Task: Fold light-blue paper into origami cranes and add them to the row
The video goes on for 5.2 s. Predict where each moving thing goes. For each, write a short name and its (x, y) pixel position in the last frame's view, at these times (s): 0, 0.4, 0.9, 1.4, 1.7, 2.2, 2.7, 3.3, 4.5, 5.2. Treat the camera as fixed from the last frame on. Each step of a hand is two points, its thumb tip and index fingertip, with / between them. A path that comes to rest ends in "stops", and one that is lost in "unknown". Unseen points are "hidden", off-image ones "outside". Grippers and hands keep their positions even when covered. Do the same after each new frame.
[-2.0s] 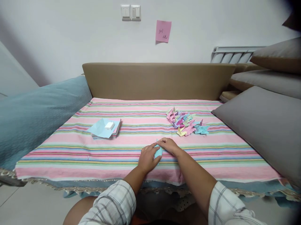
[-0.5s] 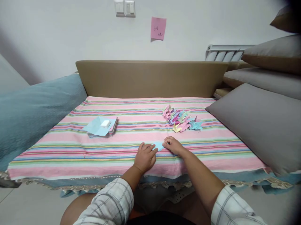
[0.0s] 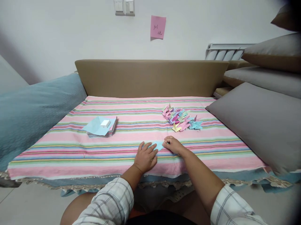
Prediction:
left hand: (156, 156)/(160, 151) (156, 157)/(160, 151) (156, 157)/(161, 151) (156, 156)/(161, 150) (156, 156)/(160, 150) (156, 156)/(160, 150) (156, 156)/(160, 150) (156, 156)/(159, 148) (156, 156)/(159, 150) (152, 153)/(155, 146)
right hand: (162, 144)/(164, 147) (163, 144)/(165, 147) (164, 144)/(167, 145) (163, 143)/(168, 146) (163, 142)/(167, 141) (164, 142)/(167, 140) (167, 142)/(167, 140) (166, 141)/(166, 141) (162, 153)/(159, 149) (160, 150)/(156, 147)

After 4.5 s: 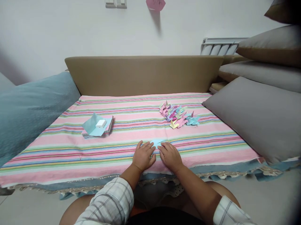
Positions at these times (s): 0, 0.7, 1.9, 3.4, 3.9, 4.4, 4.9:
left hand: (154, 154)/(157, 148) (151, 151)/(153, 144) (146, 150)/(149, 149) (152, 143)/(152, 140) (151, 142)/(153, 140) (151, 161)/(153, 149) (151, 160)/(155, 150)

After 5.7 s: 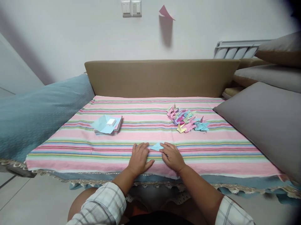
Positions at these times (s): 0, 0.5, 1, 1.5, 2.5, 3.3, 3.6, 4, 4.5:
light-blue folded origami paper: (157, 147) (160, 146) (161, 146) (164, 145) (161, 146) (162, 147) (162, 147) (164, 146) (159, 148)
left hand: (154, 160)/(151, 152) (163, 165)/(161, 148) (164, 163)/(162, 148) (164, 163)/(161, 148) (164, 165)/(162, 148) (165, 167)/(165, 148) (162, 169)/(165, 150) stops
right hand: (164, 154)/(159, 151) (163, 154)/(159, 150) (164, 154)/(161, 148) (164, 152)/(166, 141) (162, 155)/(160, 145) (164, 158)/(165, 145) (165, 159)/(166, 146) (166, 154)/(173, 142) (158, 159)/(158, 142)

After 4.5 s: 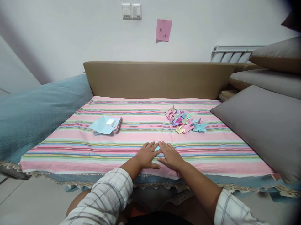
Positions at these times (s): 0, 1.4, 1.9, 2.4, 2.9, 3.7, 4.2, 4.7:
left hand: (160, 169)/(163, 150) (158, 154)/(159, 151) (158, 152)/(158, 149) (159, 151)/(156, 151) (158, 149)/(155, 150) (157, 149)/(155, 148) (156, 149)/(160, 148) (156, 149)/(160, 148)
right hand: (157, 160)/(157, 143) (159, 157)/(159, 143) (162, 152)/(161, 149) (162, 152)/(161, 151) (162, 149)/(162, 151) (162, 149)/(163, 149) (163, 149)/(163, 149) (164, 152)/(162, 151)

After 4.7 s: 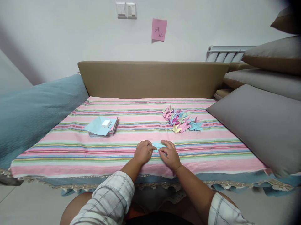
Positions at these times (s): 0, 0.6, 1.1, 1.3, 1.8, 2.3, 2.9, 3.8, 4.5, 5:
left hand: (153, 149)/(157, 148) (153, 149)/(157, 149) (153, 149)/(157, 148) (153, 149)/(157, 148) (153, 152)/(157, 151) (150, 153)/(153, 152) (152, 158)/(157, 153) (153, 153)/(155, 151) (152, 155)/(154, 153) (153, 154)/(153, 154)
right hand: (161, 152)/(158, 152) (161, 153)/(159, 152) (162, 153)/(158, 151) (160, 153)/(157, 152) (159, 153)/(157, 152) (159, 154)/(157, 152) (164, 149)/(161, 146) (163, 151)/(160, 148) (158, 154)/(157, 151) (159, 153)/(159, 154)

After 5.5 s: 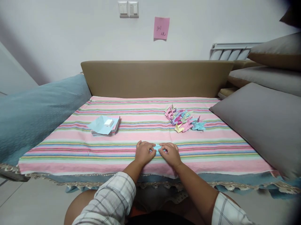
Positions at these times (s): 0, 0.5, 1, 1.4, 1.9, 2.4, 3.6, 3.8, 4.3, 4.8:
left hand: (155, 151)/(154, 153) (153, 150)/(157, 151) (153, 153)/(158, 153) (154, 154)/(158, 153) (153, 155)/(158, 153) (152, 156)/(156, 153) (149, 150)/(151, 146) (152, 150)/(154, 149) (150, 149)/(152, 148) (151, 151)/(152, 146)
right hand: (160, 149)/(161, 152) (160, 149)/(161, 150) (161, 155)/(158, 153) (161, 154)/(160, 153) (157, 158)/(156, 151) (158, 156)/(157, 154) (159, 156)/(157, 153) (160, 156)/(158, 152) (158, 153)/(156, 148) (159, 148)/(155, 147)

